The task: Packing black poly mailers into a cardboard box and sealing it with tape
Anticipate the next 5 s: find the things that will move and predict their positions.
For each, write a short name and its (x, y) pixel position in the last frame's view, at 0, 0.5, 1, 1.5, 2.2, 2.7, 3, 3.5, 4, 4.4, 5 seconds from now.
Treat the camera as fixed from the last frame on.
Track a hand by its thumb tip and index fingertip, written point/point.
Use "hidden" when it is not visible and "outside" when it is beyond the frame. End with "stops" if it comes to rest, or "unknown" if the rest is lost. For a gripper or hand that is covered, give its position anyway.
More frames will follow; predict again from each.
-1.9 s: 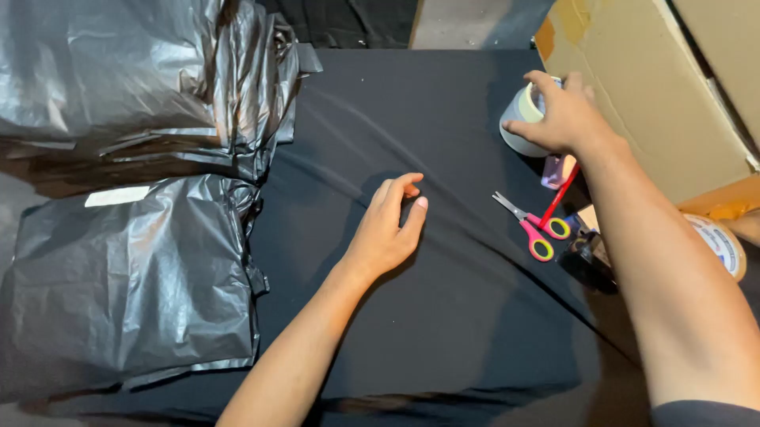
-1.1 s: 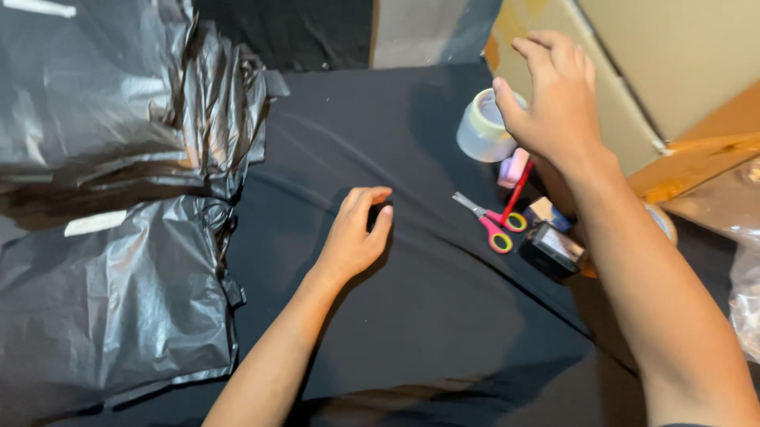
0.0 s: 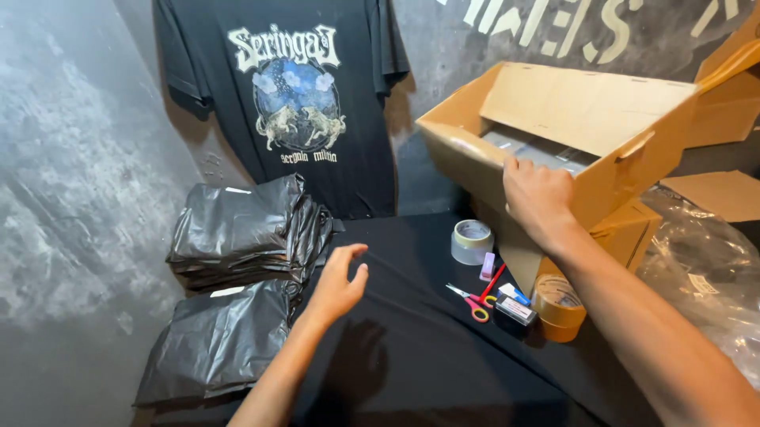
cardboard box with yellow lining: (564, 142) (372, 190) (352, 271) (364, 289) (365, 287) (378, 307) (391, 322) (379, 316) (387, 314) (435, 330) (425, 346)
left hand: (362, 267)/(366, 247) (323, 290)/(328, 244) (314, 366)/(319, 342) (335, 369)/(338, 342) (351, 347)/(336, 330) (345, 343)/(345, 322) (337, 352)/(349, 333) (337, 310)/(345, 310) (340, 325)/(348, 321) (356, 373)/(375, 332) (306, 273)/(305, 242)
right hand: (514, 180)/(515, 174) (449, 270)/(432, 260) (440, 355)/(421, 344) (438, 354)/(434, 332) (410, 351)/(401, 326) (413, 372)/(406, 337) (430, 391)/(423, 369) (422, 369)/(406, 334) (422, 358)/(417, 326) (378, 340)/(399, 333) (374, 348)/(391, 345)

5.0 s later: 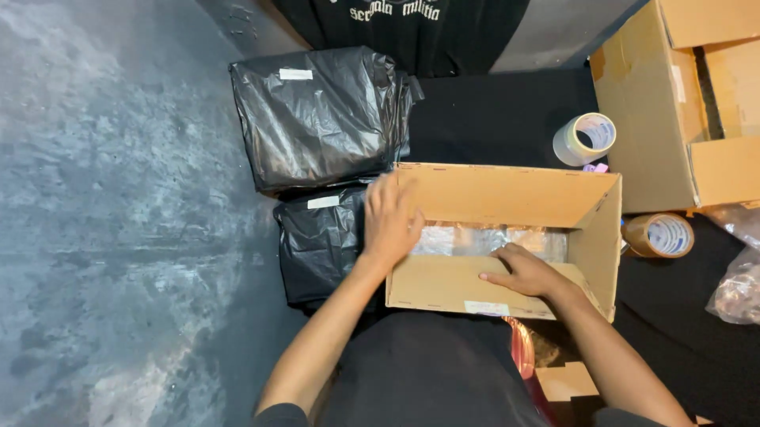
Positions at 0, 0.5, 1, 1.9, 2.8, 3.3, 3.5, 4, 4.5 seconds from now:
cardboard box with yellow lining: (505, 241) (489, 232) (492, 241) (496, 248) (500, 256) (507, 266) (501, 265) (491, 243) (485, 231)
left hand: (418, 211)/(415, 180) (387, 185)/(392, 152) (389, 183)/(394, 147) (383, 209)/(381, 185) (427, 254)/(435, 243) (468, 290)/(454, 281) (374, 263)/(366, 264) (390, 263)/(380, 234) (388, 261)/(378, 233)
right hand: (483, 278)/(488, 260) (506, 312)/(534, 294) (487, 327)/(496, 288) (488, 239)/(499, 224) (464, 189)/(466, 177) (471, 193)/(475, 184) (478, 193)/(484, 186) (458, 188)/(464, 159) (529, 272)/(546, 266)

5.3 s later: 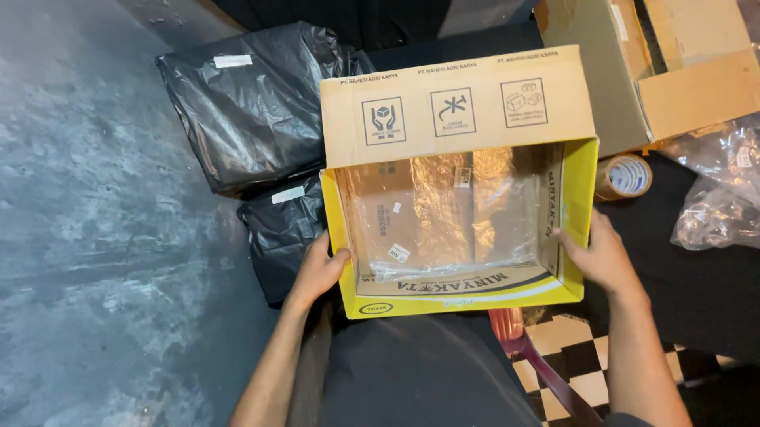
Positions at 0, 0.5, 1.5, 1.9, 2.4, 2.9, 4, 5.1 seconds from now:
cardboard box with yellow lining: (457, 199) (466, 189) (473, 154) stops
stack of black poly mailers: (283, 237) (283, 237) (308, 236) (298, 236) (330, 179) (454, 170) (392, 174) (392, 174)
black poly mailer: (252, 107) (252, 107) (252, 107) (252, 107) (252, 107) (252, 107) (259, 102) (493, 98)
left hand: (344, 250)/(349, 238) (369, 214)/(361, 197) (275, 213)/(257, 221) (270, 227)/(267, 223) (288, 202)/(271, 174) (414, 144)/(388, 142) (291, 185)/(298, 176) (400, 164)/(379, 136)
right hand: (560, 232)/(566, 209) (558, 194)/(556, 190) (341, 188)/(367, 162) (324, 205)/(335, 199) (425, 184)/(454, 156) (497, 124)/(512, 120) (257, 64)/(275, 20) (524, 76)/(522, 83)

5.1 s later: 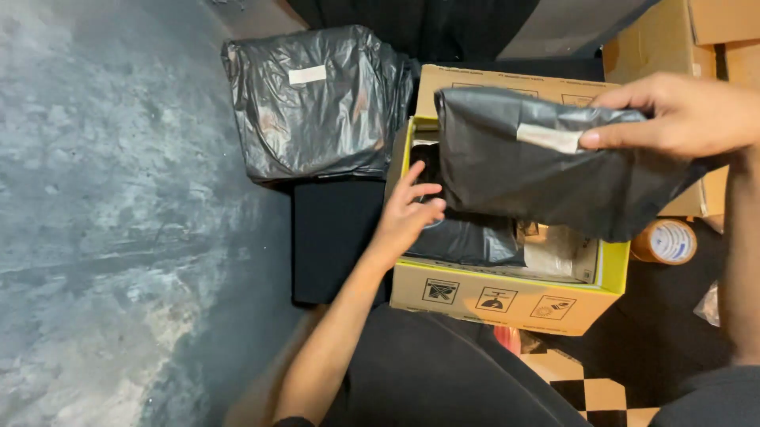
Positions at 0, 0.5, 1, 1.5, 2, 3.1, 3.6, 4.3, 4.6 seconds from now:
black poly mailer: (552, 160) (531, 216) (515, 218) (492, 218) (492, 218) hidden hidden hidden hidden
black poly mailer: (318, 104) (318, 104) (318, 104) (307, 113) (304, 126) (483, 210) (495, 200) (415, 199) (415, 199)
left hand: (440, 203)/(421, 165) (473, 211)/(450, 200) (470, 210)/(459, 206) (321, 174)/(322, 181) (320, 174)/(321, 177) (466, 241)/(462, 262) (447, 250)/(441, 236) (338, 176)/(347, 176) (329, 175)/(337, 188)
right hand: (589, 145)/(585, 149) (552, 174)/(551, 172) (534, 181)/(554, 162) (332, 73)/(324, 46) (306, 97)/(309, 72) (481, 168)/(483, 159) (434, 176)/(434, 142) (353, 77)/(354, 41) (339, 89)/(352, 60)

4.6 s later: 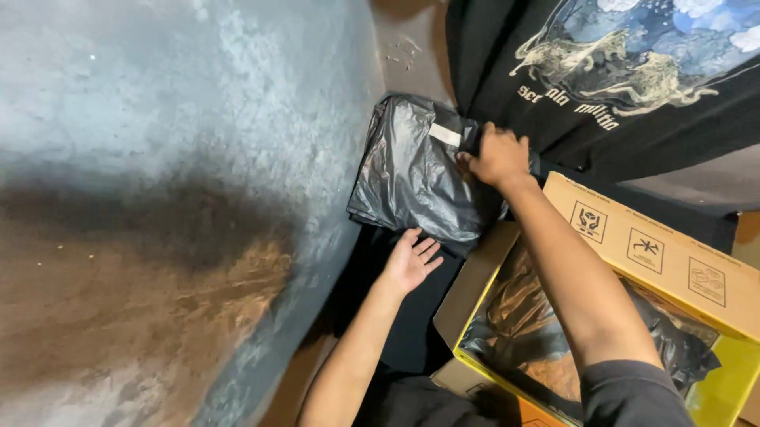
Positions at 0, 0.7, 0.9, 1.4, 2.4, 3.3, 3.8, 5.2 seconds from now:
black poly mailer: (427, 172) (556, 229) (661, 306) (611, 350) (595, 348) (595, 348) hidden hidden
black poly mailer: hidden (438, 179) (438, 179) (438, 179) (430, 178) (444, 161) (614, 344) (504, 300)
black poly mailer: hidden hidden hidden hidden hidden hidden (446, 188) (431, 179)
left hand: (420, 228)/(417, 237) (437, 236)/(413, 198) (508, 303)/(511, 287) (525, 366)/(508, 353) (416, 249)/(421, 238) (400, 217)/(400, 216) (495, 326)/(501, 304) (410, 278)/(424, 275)
right hand: (464, 157)/(487, 134) (634, 254)/(651, 244) (756, 322)/outside (659, 324)/(695, 314) (487, 170)/(497, 142) (502, 173)/(525, 153) (679, 312)/(677, 289) (475, 157)/(505, 140)

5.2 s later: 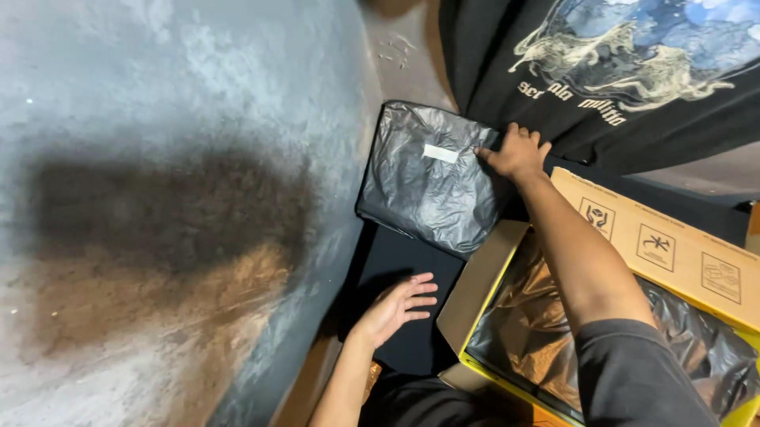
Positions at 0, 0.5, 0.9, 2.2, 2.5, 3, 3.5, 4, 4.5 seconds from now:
black poly mailer: (433, 176) (441, 176) (669, 290) (606, 344) (608, 351) stops
black poly mailer: hidden hidden (440, 186) (440, 186) (440, 186) (424, 177) (406, 181) (469, 186) (741, 352)
left hand: (416, 279)/(430, 275) (418, 237)/(387, 222) (493, 281)/(483, 240) (533, 338)/(533, 324) (451, 261)/(459, 253) (420, 247)/(417, 243) (411, 231)/(414, 227) (405, 194)/(403, 183) (543, 337)/(545, 302)
right hand: (479, 151)/(509, 131) (484, 190)/(496, 179) outside (677, 305)/(705, 308) (528, 196)/(531, 184) (474, 165)/(505, 141) (450, 204)/(461, 190) (610, 253)/(626, 206) outside

